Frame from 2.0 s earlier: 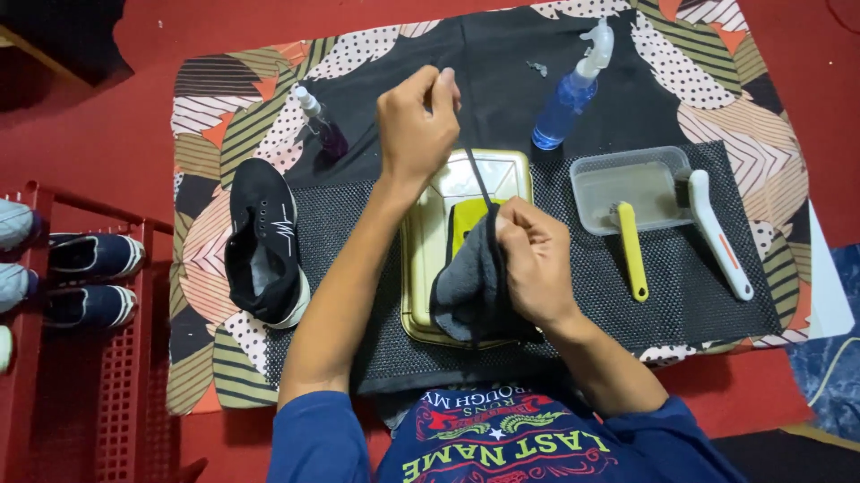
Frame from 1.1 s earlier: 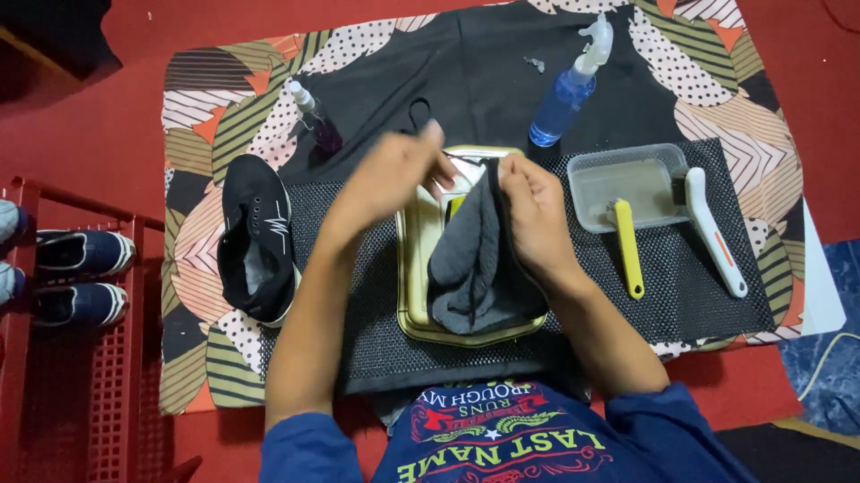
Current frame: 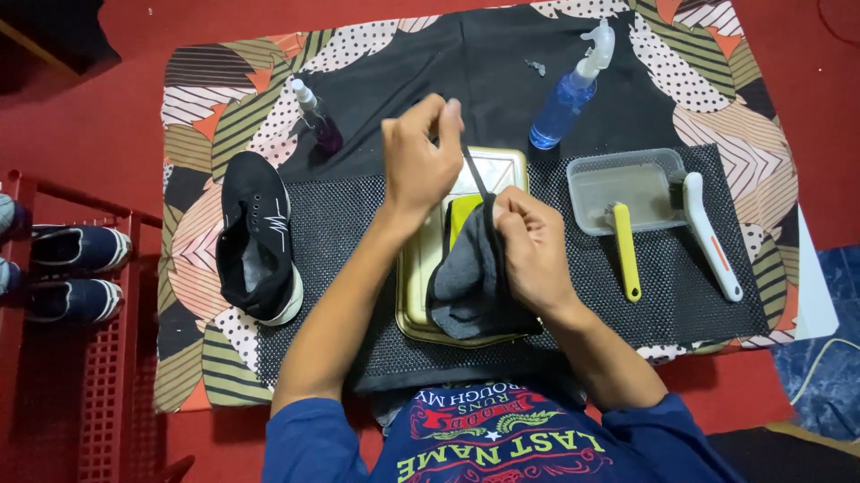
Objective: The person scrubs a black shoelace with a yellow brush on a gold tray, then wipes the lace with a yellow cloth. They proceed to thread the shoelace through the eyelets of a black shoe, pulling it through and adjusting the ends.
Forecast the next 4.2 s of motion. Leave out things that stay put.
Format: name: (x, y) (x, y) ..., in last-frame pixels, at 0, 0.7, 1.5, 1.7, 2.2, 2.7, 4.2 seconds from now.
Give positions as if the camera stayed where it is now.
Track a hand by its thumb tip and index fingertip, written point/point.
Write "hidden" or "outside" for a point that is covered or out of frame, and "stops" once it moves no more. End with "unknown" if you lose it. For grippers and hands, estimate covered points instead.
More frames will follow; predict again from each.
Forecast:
black shoelace: (466, 154) (450, 132) (394, 88) (392, 74) (396, 74) (366, 96) (384, 125)
grey and yellow cloth: (473, 272) (478, 274) (481, 210) (470, 234) (462, 233) (454, 223) (452, 238)
left hand: (452, 100)/(457, 134) (405, 45)/(405, 81) (321, 34)/(358, 63) (312, 34)/(352, 58) (310, 54)/(358, 71) (266, 92)/(311, 97) (296, 114)/(340, 121)
right hand: (498, 209)/(501, 237) (517, 237)/(515, 267) (524, 148)/(525, 154) (517, 151)/(466, 180) (475, 196)/(461, 179) (500, 185)/(470, 158) (463, 270)/(464, 247)

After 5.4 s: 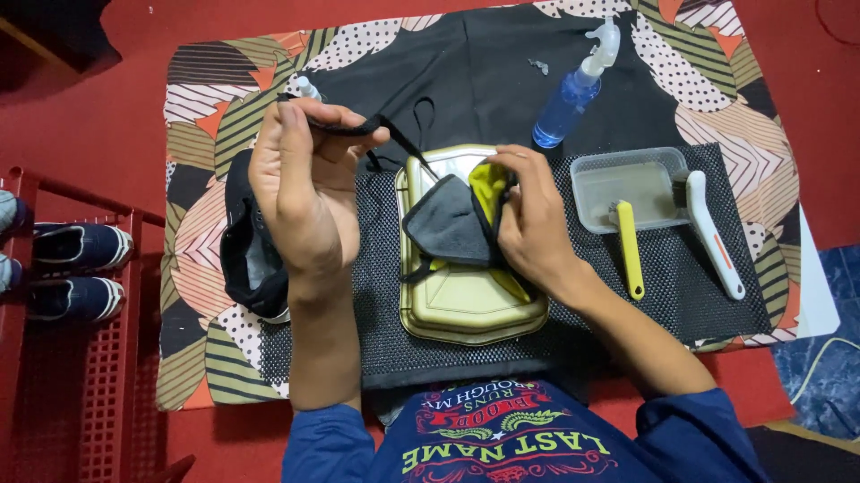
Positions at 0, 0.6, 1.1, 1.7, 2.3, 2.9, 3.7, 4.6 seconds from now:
black shoelace: (379, 121) (387, 123) (388, 122) (388, 125) (385, 126) (368, 111) (352, 113) (446, 160)
grey and yellow cloth: (460, 224) (459, 232) (448, 223) (452, 224) (453, 224) (503, 172) (509, 199) (487, 222)
left hand: (291, 113)/(333, 122) (303, 112)/(345, 123) (300, 113)/(342, 124) (300, 117)/(341, 126) (305, 112)/(346, 123) (282, 113)/(321, 118) (258, 125)/(304, 123) (435, 151)/(470, 154)
right hand: (519, 205)/(492, 162) (484, 187)/(486, 181) (458, 240)/(463, 164) (467, 255)/(448, 213) (482, 215)/(493, 201) (575, 154)/(574, 155) (567, 154)/(532, 149) (496, 184)/(462, 167)

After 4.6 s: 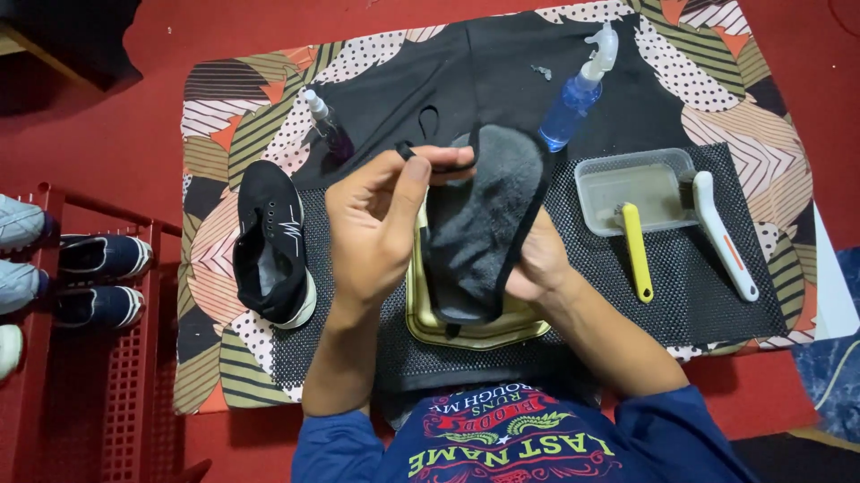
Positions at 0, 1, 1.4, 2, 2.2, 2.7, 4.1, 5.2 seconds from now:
black shoelace: (437, 166) (430, 127) (420, 127) (400, 199) (437, 148) (497, 134) (405, 209) (409, 212)
grey and yellow cloth: (484, 225) (473, 221) (467, 235) (511, 197) (486, 216) (503, 213) (478, 239) (477, 245)
left hand: (425, 157)/(460, 160) (430, 164)/(453, 182) (419, 128)/(440, 121) (374, 134)/(389, 109) (434, 173)/(452, 124) (466, 202)/(487, 147) (460, 170)/(463, 166) (464, 176)/(468, 176)
right hand: (492, 188)/(458, 173) (483, 154)/(484, 159) (455, 189)/(454, 185) (541, 128)/(510, 127) (511, 154)/(488, 146) (523, 161)/(494, 155) (477, 191)/(468, 195) (475, 186)/(475, 199)

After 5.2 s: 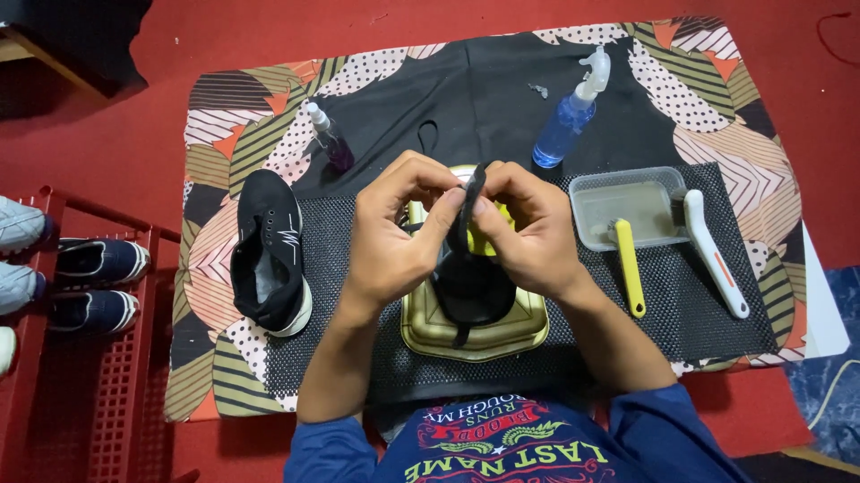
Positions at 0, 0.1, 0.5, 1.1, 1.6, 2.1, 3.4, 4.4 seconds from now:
black shoelace: (407, 221) (406, 222) (415, 227) (416, 228) (450, 195) (396, 222) (436, 224) (456, 200)
grey and yellow cloth: (473, 255) (472, 255) (470, 259) (470, 259) (468, 257) (466, 256) (472, 274) (461, 277)
left hand: (461, 187)/(465, 187) (461, 186)/(465, 189) (452, 182)/(457, 193) (450, 184)/(454, 195) (436, 176)/(441, 190) (436, 183)/(436, 192) (458, 185)/(462, 192) (438, 170)/(448, 176)
right hand: (472, 197)/(472, 209) (469, 199)/(467, 212) (470, 199)/(468, 217) (469, 204)/(468, 217) (478, 202)/(470, 217) (473, 199)/(450, 186) (473, 203)/(472, 222) (465, 228)/(469, 252)

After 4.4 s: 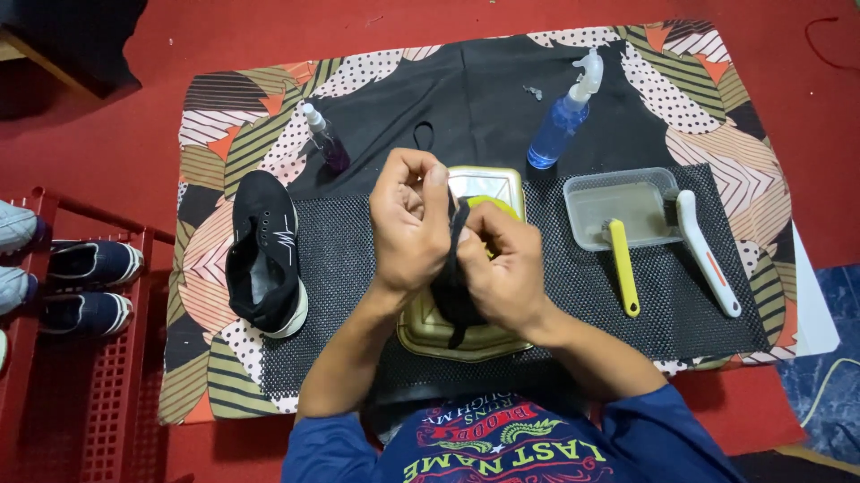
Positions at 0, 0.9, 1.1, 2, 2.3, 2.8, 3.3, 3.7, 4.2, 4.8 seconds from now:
black shoelace: (453, 199) (448, 154) (449, 151) (486, 181) (486, 199) (465, 191) (470, 169) (465, 181) (465, 186) (477, 199)
grey and yellow cloth: (458, 275) (462, 270) (463, 270) (468, 268) (471, 264) (474, 271) (478, 267) (482, 266) (480, 269) (471, 269)
left hand: (434, 168)/(445, 174) (457, 161)/(476, 149) (454, 148)/(467, 173) (478, 123)/(485, 161) (466, 101)/(463, 138) (401, 49)/(398, 86) (398, 71)/(382, 112) (465, 223)/(485, 208) (484, 197)/(492, 216) (465, 135)/(458, 166)
right hand: (462, 226)/(465, 250) (473, 191)/(475, 215) (472, 189)/(477, 217) (500, 218)/(498, 248) (504, 240)/(502, 271) (513, 297)/(517, 329) (532, 258)/(529, 288) (514, 232)/(515, 265) (501, 230)/(501, 262) (493, 241)/(494, 272)

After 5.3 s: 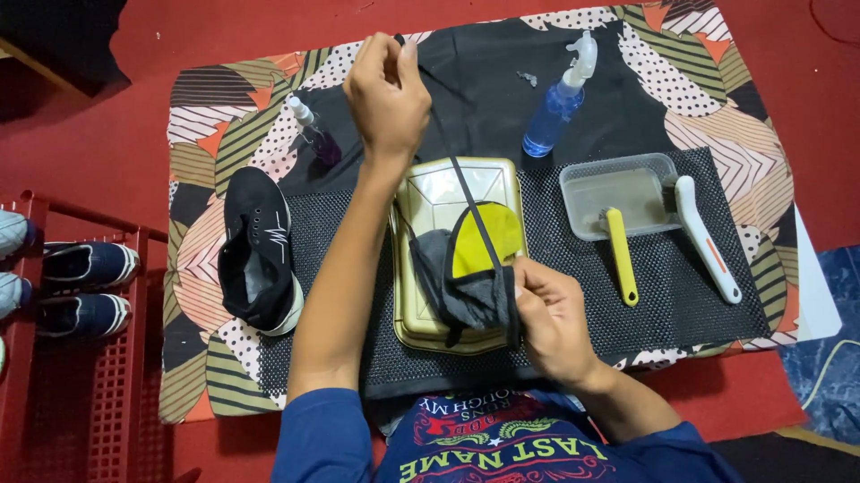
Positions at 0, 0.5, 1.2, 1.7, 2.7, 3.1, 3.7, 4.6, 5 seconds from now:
left hand: (405, 42)/(401, 77) (400, 102)/(395, 128) (470, 197)/(494, 199) (478, 178)/(475, 206) (400, 77)/(396, 100) (458, 198)/(470, 225) (487, 181)/(500, 191) (448, 90)/(438, 124) (423, 75)/(412, 104)
right hand: (510, 286)/(511, 316) (523, 245)/(528, 280) (493, 221)/(499, 256) (490, 226)/(501, 258) (519, 266)/(528, 296) (505, 210)/(515, 243) (503, 220)/(510, 248) (511, 262)/(521, 294) (518, 277)/(532, 311)

